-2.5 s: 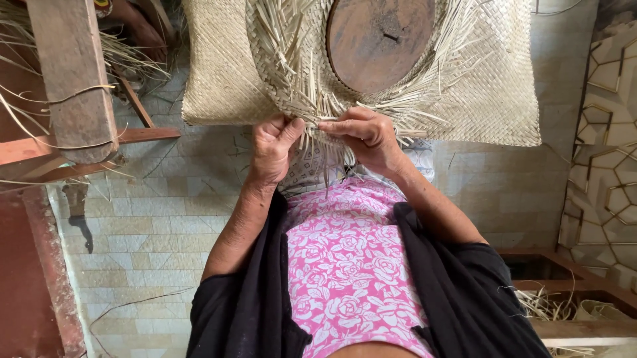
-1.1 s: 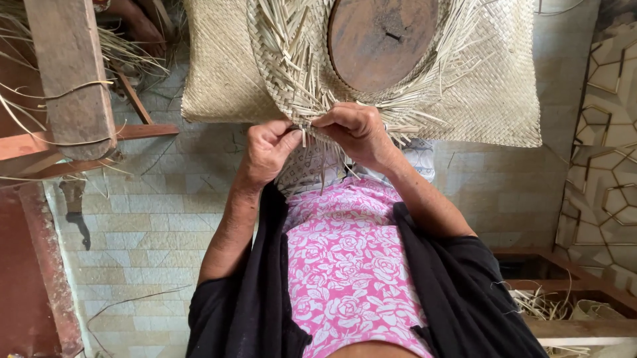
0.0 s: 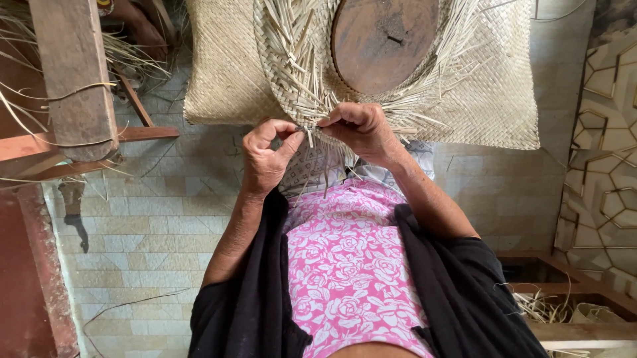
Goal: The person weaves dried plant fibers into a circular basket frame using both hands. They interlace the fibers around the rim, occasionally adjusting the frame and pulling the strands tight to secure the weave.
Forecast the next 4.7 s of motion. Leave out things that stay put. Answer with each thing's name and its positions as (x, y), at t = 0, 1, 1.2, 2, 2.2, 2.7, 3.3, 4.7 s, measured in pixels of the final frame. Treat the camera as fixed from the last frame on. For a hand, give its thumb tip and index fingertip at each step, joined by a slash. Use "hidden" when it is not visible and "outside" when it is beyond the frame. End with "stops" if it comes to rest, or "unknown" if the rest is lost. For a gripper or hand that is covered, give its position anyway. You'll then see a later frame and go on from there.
wooden-handled weaving needle: hidden (373, 128) (376, 128) (375, 138) (388, 139) (389, 138) (392, 137) (378, 124)
left hand: (304, 133)/(297, 130) (309, 126)/(282, 120) (310, 130)/(291, 148) (312, 123)/(304, 126) (310, 121)/(302, 126) (299, 120)/(297, 132) (306, 119)/(302, 138) (297, 129)/(301, 140)
right hand: (320, 130)/(320, 126) (328, 125)/(317, 126) (328, 127)/(318, 128) (346, 132)/(312, 123) (359, 131)/(327, 121) (356, 136)/(336, 129) (343, 131)/(322, 130) (333, 124)/(317, 130)

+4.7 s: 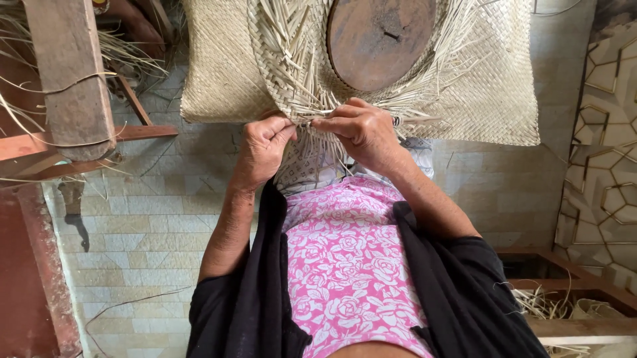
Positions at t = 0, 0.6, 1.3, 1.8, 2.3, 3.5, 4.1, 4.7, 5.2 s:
wooden-handled weaving needle: (376, 121) hidden hidden (365, 130) (372, 130) (387, 134) (376, 130) (372, 131) (380, 139)
left hand: (295, 127)/(298, 138) (299, 132)/(299, 122) (306, 132)/(296, 130) (305, 130)/(295, 126) (304, 125)/(288, 123) (302, 119)/(291, 144) (307, 114)/(300, 132) (287, 117)/(293, 139) (289, 120)/(287, 133)
right hand: (331, 121)/(315, 128) (321, 129)/(317, 125) (321, 130)/(319, 124) (325, 132)/(324, 130) (328, 129)/(318, 129) (345, 130)/(325, 128) (335, 128)/(322, 129) (332, 128)/(317, 126) (339, 131)/(310, 127)

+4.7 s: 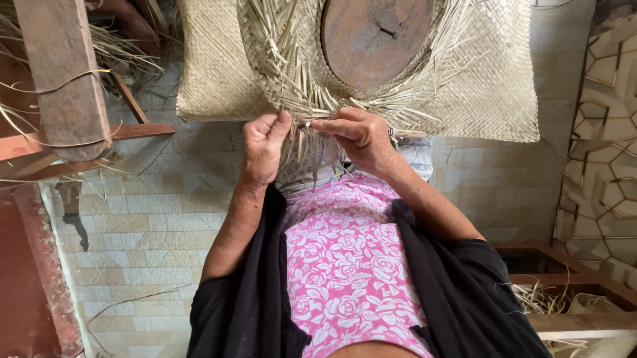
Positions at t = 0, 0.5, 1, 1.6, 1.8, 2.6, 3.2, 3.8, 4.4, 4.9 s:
round woven straw piece with loose fiber ends: (328, 82) (328, 83) (328, 83) (327, 80) (326, 79) (328, 78) (333, 85) (333, 94) (336, 84) (337, 95)
wooden-handled weaving needle: (370, 129) (379, 137) (372, 130) (351, 123) (344, 120) stops
thin dried fiber strand: hidden hidden hidden hidden hidden hidden hidden (270, 153) (237, 177) (208, 198)
left hand: (284, 117)/(290, 138) (286, 120)/(285, 132) (286, 119)/(284, 143) (306, 130)/(299, 132) (312, 127)/(302, 125) (301, 118)/(289, 128) (308, 125)/(300, 129) (288, 201)/(290, 200) (289, 132)/(282, 127) (287, 155)/(286, 168)
right hand: (329, 127)/(315, 125) (337, 131)/(308, 127) (328, 127)/(310, 129) (314, 126)/(310, 122) (380, 54)/(415, 24) (395, 25)/(398, 56) (403, 30)/(402, 54) (400, 34)/(399, 56) (405, 29)/(406, 54) (393, 36)/(404, 54)

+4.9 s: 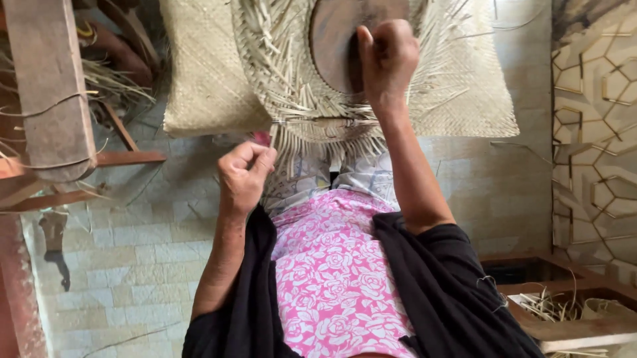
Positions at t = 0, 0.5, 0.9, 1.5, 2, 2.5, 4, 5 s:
left hand: (271, 150)/(271, 164) (265, 130)/(263, 121) (284, 132)/(281, 129) (284, 139)/(280, 133) (283, 137)/(279, 134) (286, 133)/(279, 130) (284, 116)/(283, 111) (286, 129)/(279, 123)
right hand: (363, 26)/(376, 44) (293, 130)/(290, 129) (303, 125)/(299, 120) (304, 125)/(301, 121) (302, 128)/(300, 123) (302, 126)/(300, 123) (304, 119)/(300, 117) (304, 130)/(303, 126)

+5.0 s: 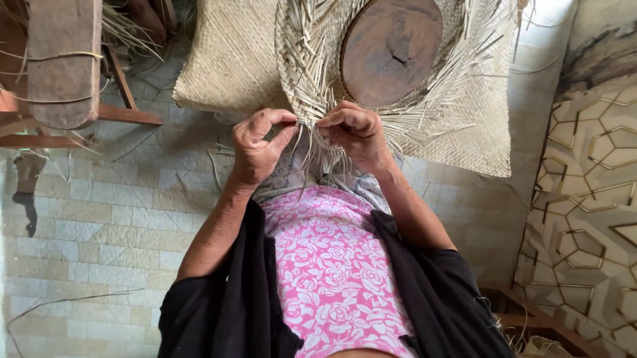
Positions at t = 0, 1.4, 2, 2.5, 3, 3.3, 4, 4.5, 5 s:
wooden-handled weaving needle: hidden hidden hidden hidden (348, 138) (347, 138) (351, 139) (344, 157) (338, 174)
left hand: (300, 125)/(296, 118) (290, 117)/(287, 118) (298, 119)/(299, 124) (302, 121)/(296, 121) (296, 115)/(295, 119) (302, 116)/(294, 123) (280, 112)/(283, 129) (296, 117)/(292, 130) (294, 113)/(291, 124)
right hand: (318, 129)/(317, 126) (318, 122)/(310, 120) (310, 124)/(305, 120) (309, 123)/(301, 117) (322, 124)/(301, 113) (317, 123)/(302, 113) (322, 124)/(305, 115) (321, 133)/(306, 117) (320, 143)/(313, 118)

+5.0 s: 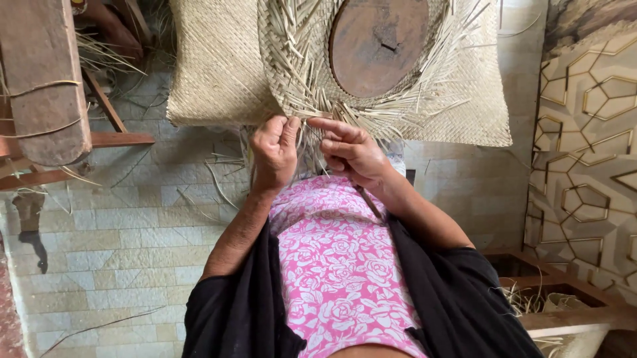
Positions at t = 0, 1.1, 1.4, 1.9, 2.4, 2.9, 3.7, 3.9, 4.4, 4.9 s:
wooden-handled weaving needle: (346, 171) hidden hidden (351, 172) (360, 157) (369, 140) (380, 142) stops
left hand: (294, 119)/(293, 129) (302, 109)/(296, 125) (308, 114)/(297, 131) (305, 117)/(303, 125) (290, 119)/(288, 141) (293, 119)/(289, 128) stops
right hand: (324, 144)/(313, 119) (319, 146)/(319, 137) (322, 144)/(322, 137) (337, 141)/(333, 135) (339, 143)/(332, 130) (327, 135)/(314, 129) (335, 132)/(316, 130) (336, 131)/(320, 131) (342, 130)/(324, 132) (334, 133)/(320, 135)

